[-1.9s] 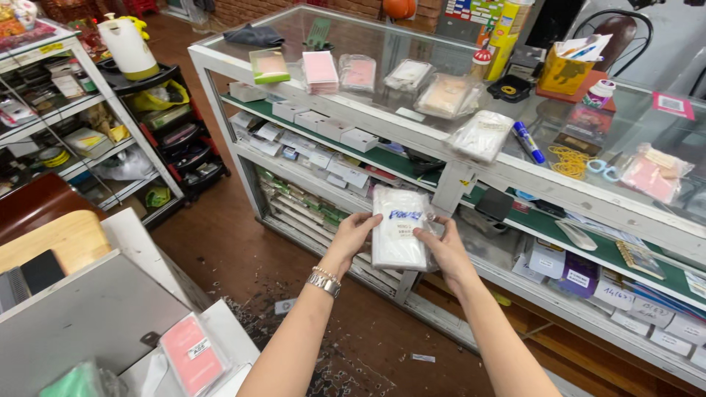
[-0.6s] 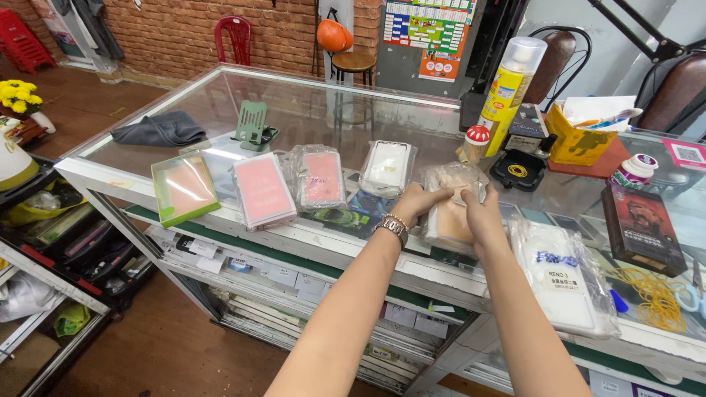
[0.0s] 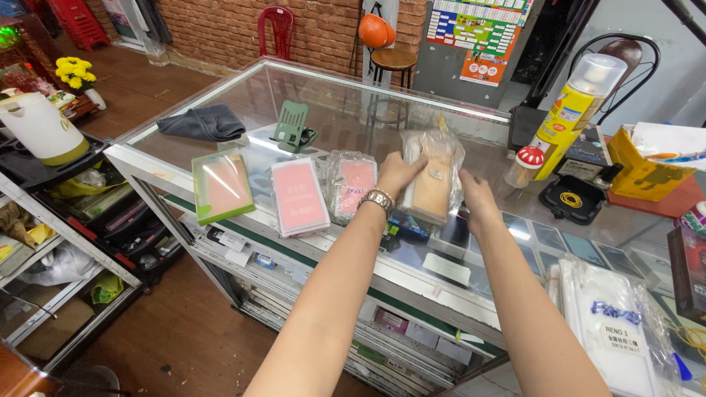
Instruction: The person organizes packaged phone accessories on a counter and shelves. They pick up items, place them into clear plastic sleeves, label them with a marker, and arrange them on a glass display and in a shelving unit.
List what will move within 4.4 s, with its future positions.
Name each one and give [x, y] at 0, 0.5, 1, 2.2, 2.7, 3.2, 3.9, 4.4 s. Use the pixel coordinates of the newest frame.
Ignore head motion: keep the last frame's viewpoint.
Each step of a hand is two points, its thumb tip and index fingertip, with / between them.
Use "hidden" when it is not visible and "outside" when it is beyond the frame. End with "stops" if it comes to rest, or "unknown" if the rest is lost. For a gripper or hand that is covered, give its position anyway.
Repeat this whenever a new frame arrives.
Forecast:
bag of peach cases: [431, 176] [420, 176] [356, 177] [369, 178] [402, 288] outside hidden hidden
left hand: [426, 164]/[411, 166] [409, 174]/[400, 170] [289, 163]/[275, 159] [367, 168]/[349, 173] [386, 257]/[356, 229] outside unknown
right hand: [461, 172]/[466, 178] [434, 178]/[452, 177] [359, 167]/[374, 135] [386, 173]/[392, 178] [417, 264]/[425, 236] outside unknown

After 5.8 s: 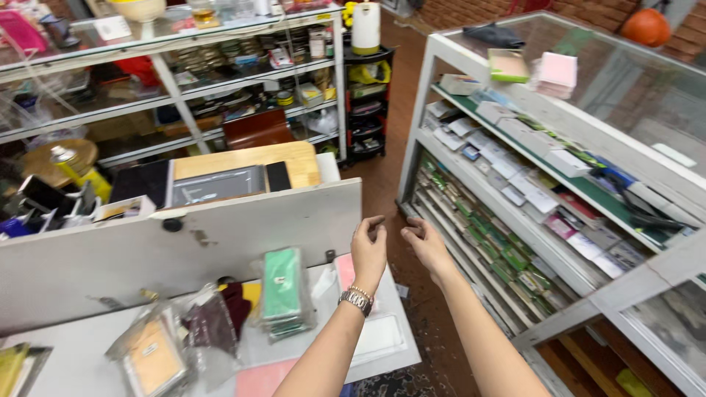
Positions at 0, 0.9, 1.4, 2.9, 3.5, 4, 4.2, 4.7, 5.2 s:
green box with pink case: [507, 65] [507, 65] [491, 76] [533, 189] [505, 209] [505, 225] [531, 255] [497, 265] [504, 265]
left hand: [382, 226]/[381, 219] [482, 108]/[477, 112] [470, 96]/[471, 98] [498, 190]/[478, 175] [464, 202]/[451, 199] [466, 219]/[438, 212] [496, 233]/[475, 211] [462, 262]/[454, 261] [475, 261]/[471, 263]
right hand: [404, 232]/[409, 219] [515, 130]/[512, 127] [522, 125]/[515, 125] [524, 202]/[517, 187] [501, 208]/[491, 195] [499, 222]/[492, 211] [513, 242]/[500, 234] [512, 276]/[518, 279] [504, 285]/[500, 284]

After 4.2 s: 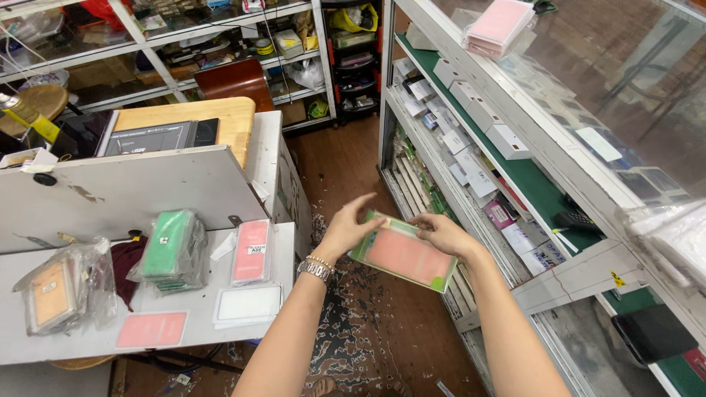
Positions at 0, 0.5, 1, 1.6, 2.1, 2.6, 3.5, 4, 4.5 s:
green box with pink case: [405, 253] [398, 256] [430, 255] [444, 244] [473, 251] hidden hidden hidden hidden
left hand: [382, 222]/[371, 193] [373, 246]/[370, 244] [405, 246]/[404, 247] [424, 235]/[423, 235] [460, 242]/[466, 234] [481, 241]/[482, 235] [438, 254]/[444, 252] [412, 245]/[421, 245] [260, 238]/[267, 231]
right hand: [416, 233]/[407, 222] [424, 269]/[438, 273] [436, 275]/[436, 273] [451, 260]/[453, 254] [490, 264]/[497, 261] [503, 260]/[513, 262] [449, 279]/[449, 275] [432, 269]/[429, 262] [310, 244]/[308, 240]

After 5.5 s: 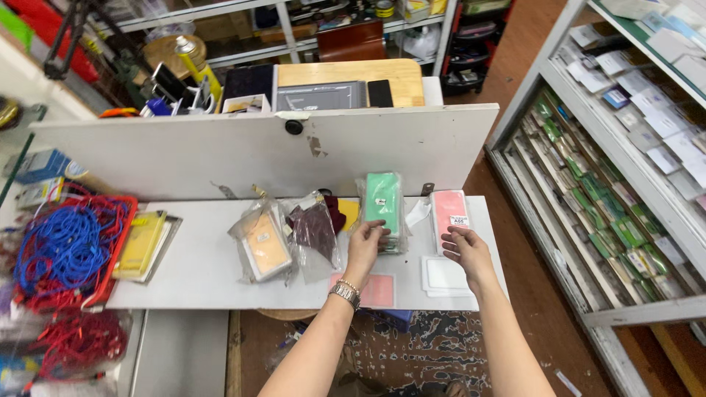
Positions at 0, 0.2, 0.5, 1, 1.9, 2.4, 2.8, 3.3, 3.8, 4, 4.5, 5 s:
pack of pink cases labelled A05: [450, 215] [450, 215] [447, 218] [454, 226] [450, 237] [512, 260] [674, 348] outside outside outside outside outside
left hand: [378, 229]/[383, 223] [413, 235]/[412, 228] [433, 235]/[424, 231] [439, 231]/[438, 230] [443, 214]/[454, 222] [516, 238]/[506, 226] [680, 302]/[674, 291] outside outside outside outside outside
right hand: [455, 234]/[449, 230] [439, 253]/[436, 247] [479, 233]/[479, 229] [463, 230]/[470, 222] [490, 206]/[483, 203] [531, 245]/[537, 238] [702, 324]/[692, 304] outside outside outside outside outside

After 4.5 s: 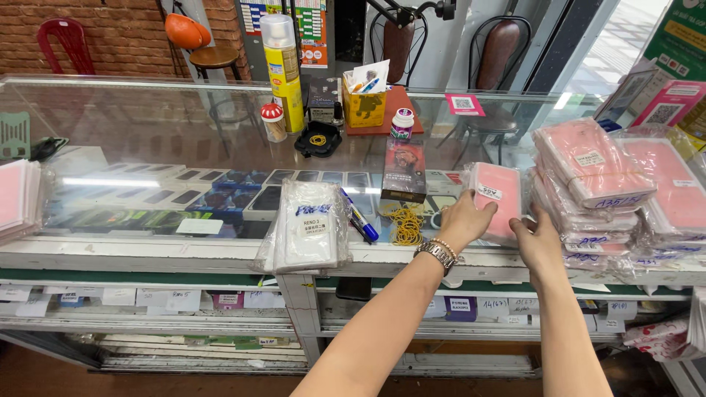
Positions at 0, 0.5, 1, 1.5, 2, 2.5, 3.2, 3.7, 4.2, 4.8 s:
bag of white cases labelled RENO 3: [309, 224] [309, 224] [309, 224] [329, 195] [517, 183] [528, 191] [517, 184] stops
pack of pink cases labelled A05: [494, 201] [517, 210] stops
left hand: [496, 207]/[474, 192] [446, 226]/[447, 217] [246, 234]/[231, 225] [313, 201]/[309, 199] [493, 194]/[480, 183] [489, 222]/[476, 204] [361, 365]/[364, 352] outside outside unknown
right hand: [512, 220]/[533, 203] [480, 237]/[486, 217] [355, 240]/[353, 225] [349, 224]/[352, 202] [534, 206]/[561, 176] [526, 237]/[528, 218] [405, 345]/[395, 331] outside outside outside

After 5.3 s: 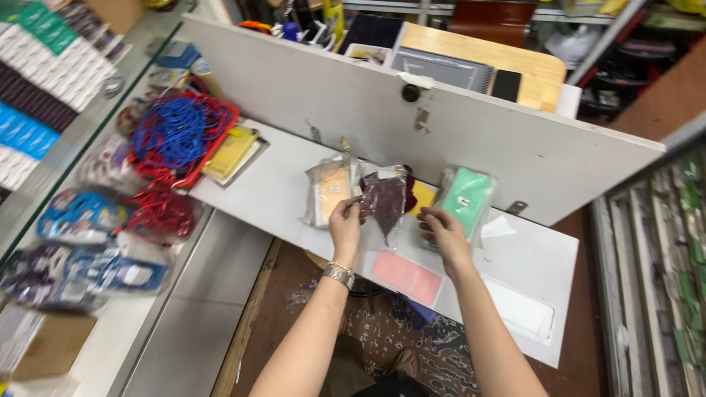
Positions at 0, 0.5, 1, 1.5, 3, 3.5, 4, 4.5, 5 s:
stack of flat white sleeves: [518, 310] [518, 310] [527, 318] [580, 311] outside outside outside outside outside
left hand: [356, 203]/[360, 199] [502, 235]/[506, 230] [523, 308]/[520, 284] [581, 310]/[573, 298] outside outside unknown
right hand: [430, 217]/[422, 210] [537, 264]/[534, 256] [540, 352]/[529, 345] [599, 323]/[605, 318] outside outside outside outside outside

